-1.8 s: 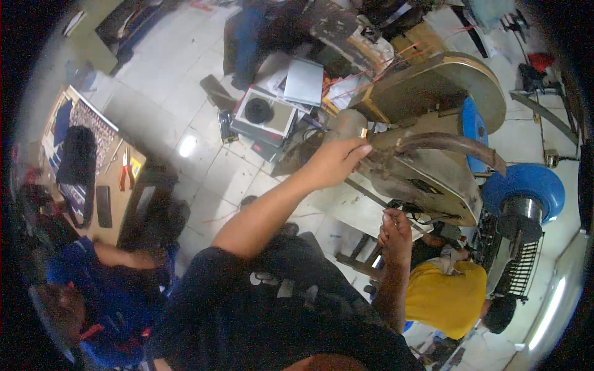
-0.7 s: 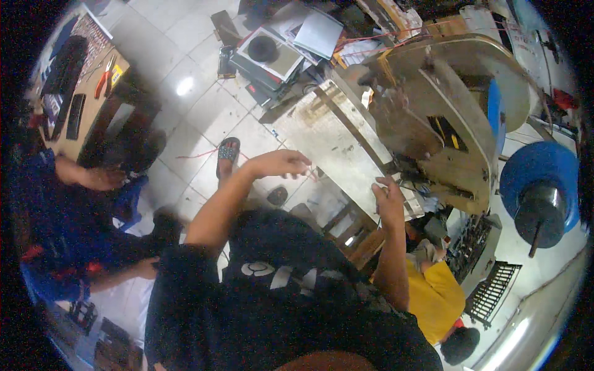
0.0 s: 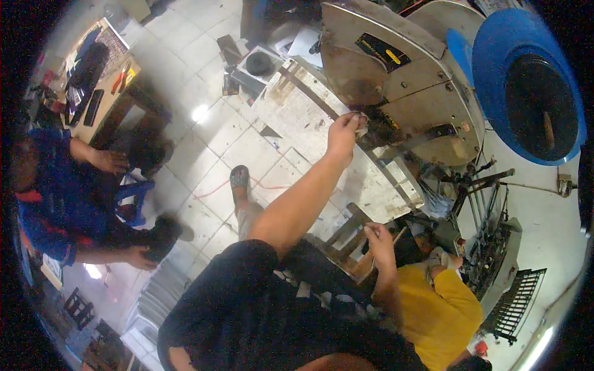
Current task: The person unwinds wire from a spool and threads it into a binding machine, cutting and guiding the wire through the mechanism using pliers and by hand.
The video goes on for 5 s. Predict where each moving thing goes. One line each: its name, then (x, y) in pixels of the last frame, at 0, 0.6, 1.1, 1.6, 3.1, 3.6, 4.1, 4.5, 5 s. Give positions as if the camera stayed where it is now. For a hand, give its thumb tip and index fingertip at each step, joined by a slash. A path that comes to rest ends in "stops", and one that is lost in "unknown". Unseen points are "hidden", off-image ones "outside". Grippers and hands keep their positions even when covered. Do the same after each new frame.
thin metal hand tool: (370, 230) (362, 227) (382, 200) hidden hidden hidden (489, 150) (476, 115) (482, 128)
left hand: (357, 116)/(361, 114) (347, 134)/(352, 128) (343, 231)/(339, 229) (318, 260)/(320, 255) (256, 83)/(253, 78) (276, 28)/(275, 26) (455, 103)/(453, 102) (473, 96)/(468, 88) (474, 101)/(491, 99)
right hand: (366, 228)/(368, 224) (356, 224)/(357, 222) (373, 194)/(379, 189) (351, 228)/(353, 227) (290, 235)/(295, 229) (352, 209)/(356, 209) (490, 142)/(491, 138) (479, 117)/(482, 105) (480, 129)/(491, 117)

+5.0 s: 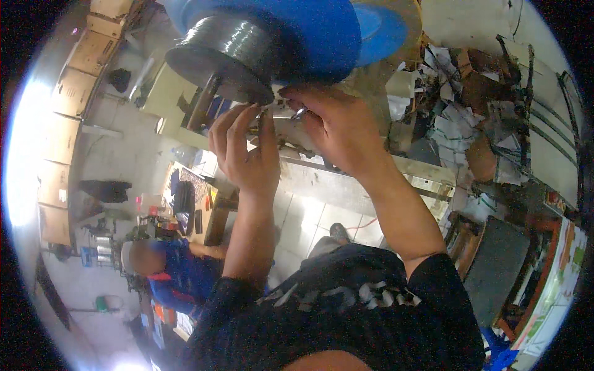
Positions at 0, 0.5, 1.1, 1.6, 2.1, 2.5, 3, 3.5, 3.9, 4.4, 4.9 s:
orange-handled needle-nose pliers: (206, 199) (206, 199) (206, 199) (206, 199) (206, 199) (206, 199) (209, 204) (203, 206) (228, 220) (276, 202) (356, 241)
thin metal hand tool: (299, 113) (288, 107) (329, 103) (423, 97) (409, 122) (275, 223) (289, 201) (224, 191) (213, 194) hidden hidden
strand of thin silver wire: (262, 113) hidden hidden hidden hidden hidden hidden hidden hidden hidden (292, 98)
left hand: (265, 115)/(254, 106) (258, 114)/(250, 108) (274, 124)/(272, 114) (301, 134)/(290, 117) (304, 148)/(299, 141) (260, 204)/(254, 197) (217, 208)/(216, 209) (215, 213)/(213, 214) (242, 229)/(243, 230) (286, 226)/(294, 204) (291, 109)/(317, 104)
right hand: (303, 113)/(292, 97) (297, 112)/(288, 95) (316, 98)/(312, 74) (400, 83)/(416, 58) (393, 120)/(403, 100) (277, 234)/(273, 224) (287, 205)/(293, 205) (226, 192)/(226, 190) (216, 201)/(213, 193) (290, 214)/(298, 213) (367, 246)/(384, 237)

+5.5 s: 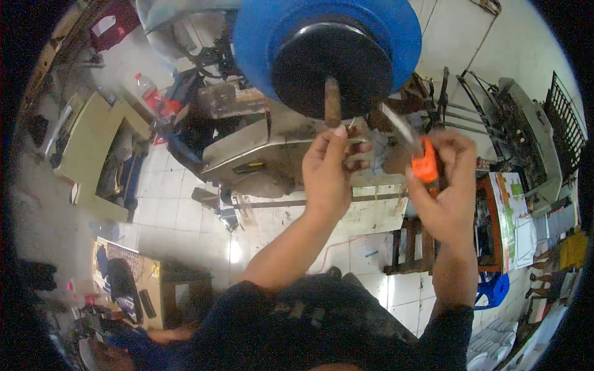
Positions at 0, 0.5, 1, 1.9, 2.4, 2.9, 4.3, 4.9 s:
orange-handled needle-nose pliers: (420, 160) (382, 71) (364, 58) (342, 55) (328, 61) (280, 119) (231, 122) (245, 150)
black spool of silver wire: (332, 70) (332, 70) (330, 67) (328, 66) (329, 64) (325, 60) stops
strand of thin silver wire: (351, 125) (300, 112) (287, 101) (271, 92) (276, 120) (270, 121) (267, 135) (295, 106)
left hand: (339, 128)/(346, 131) (304, 143)/(317, 140) (260, 145)/(256, 123) (236, 130)/(240, 112) (256, 149)/(258, 124) (254, 149)/(261, 120) (240, 132)/(237, 105) (280, 94)/(283, 92)
right hand: (410, 172)/(434, 139) (383, 97)/(381, 73) (384, 89)/(383, 65) (387, 101)/(371, 79) (358, 98)/(367, 65) (346, 140)/(363, 106) (306, 151)/(328, 130) (315, 158)/(321, 137)

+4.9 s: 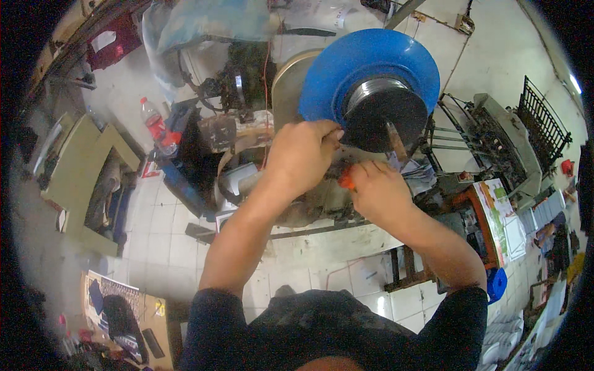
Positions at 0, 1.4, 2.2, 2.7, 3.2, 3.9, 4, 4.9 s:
orange-handled needle-nose pliers: (347, 180) (328, 117) (308, 122) (313, 125) (293, 131) (285, 125) (290, 123) (222, 169)
strand of thin silver wire: (340, 144) (262, 119) (255, 139) (262, 144) (253, 147) (250, 141) (244, 142) (217, 183)
left hand: (334, 134)/(332, 132) (231, 123)/(236, 107) (228, 160)/(230, 150) (237, 168)/(236, 154) (231, 166)/(233, 152) (227, 160)/(230, 149) (223, 163)/(226, 153) (218, 190)/(215, 182)
right hand: (353, 188)/(358, 170) (296, 124)/(303, 129) (281, 126)/(292, 129) (285, 132)/(296, 134) (270, 139)/(285, 136) (265, 137)/(270, 124) (272, 134)/(275, 108) (230, 163)/(219, 157)

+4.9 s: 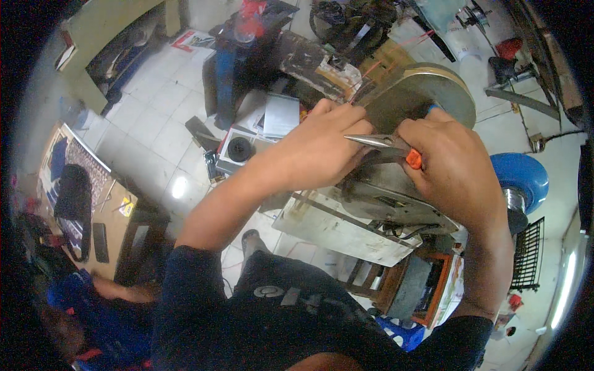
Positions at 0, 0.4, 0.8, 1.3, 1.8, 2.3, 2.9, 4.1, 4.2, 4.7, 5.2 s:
orange-handled needle-nose pliers: (404, 152) (405, 149) (384, 151) (367, 156) (364, 151) (359, 157) (358, 157) (428, 127) (408, 122) (364, 141) (345, 167)
strand of thin silver wire: (373, 152) (361, 153) hidden hidden hidden hidden hidden (365, 169) (358, 167) (361, 169) hidden
left hand: (358, 154)/(362, 143) (348, 160)/(346, 150) (336, 165)/(342, 149) (335, 171)/(341, 163) (341, 170)/(345, 164) (348, 172)/(350, 162) (357, 175)/(354, 168) (348, 180)/(353, 169) (339, 178)/(345, 166) (346, 185)/(349, 177) (341, 187)/(341, 173)
right hand: (419, 155)/(416, 141) (411, 155)/(410, 140) (398, 155)/(394, 144) (389, 157)/(380, 149) (377, 148)/(375, 143) (376, 155)/(372, 149) (377, 153)/(365, 144) (427, 143)/(420, 112) (410, 135)/(404, 111) (374, 145)/(368, 132) (359, 161)/(353, 160)

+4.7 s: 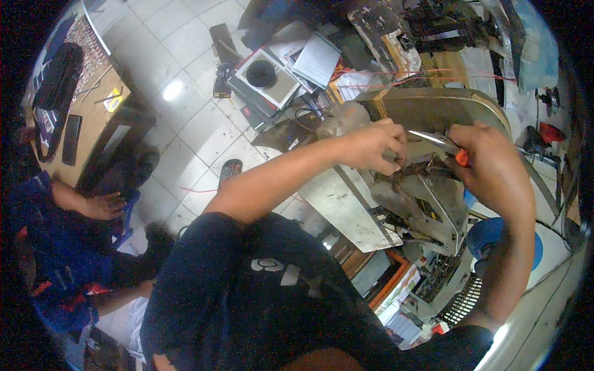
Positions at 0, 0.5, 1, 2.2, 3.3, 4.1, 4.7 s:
orange-handled needle-nose pliers: (453, 151) (411, 158) (421, 156) (427, 149) (412, 157) (409, 153) (407, 153)
strand of thin silver wire: (415, 164) hidden hidden (397, 171) hidden hidden hidden
left hand: (392, 172)/(399, 165) (386, 171)/(393, 158) (394, 173)/(401, 161) (382, 179)/(388, 172) (386, 176)/(387, 171) (393, 179)/(397, 168) (398, 175)/(402, 159)
right hand: (460, 161)/(463, 147) (430, 162)/(422, 156) (434, 160)/(430, 156) (444, 152)/(427, 144) (429, 158)/(428, 152) (424, 163)/(417, 151) (419, 159)/(411, 147)

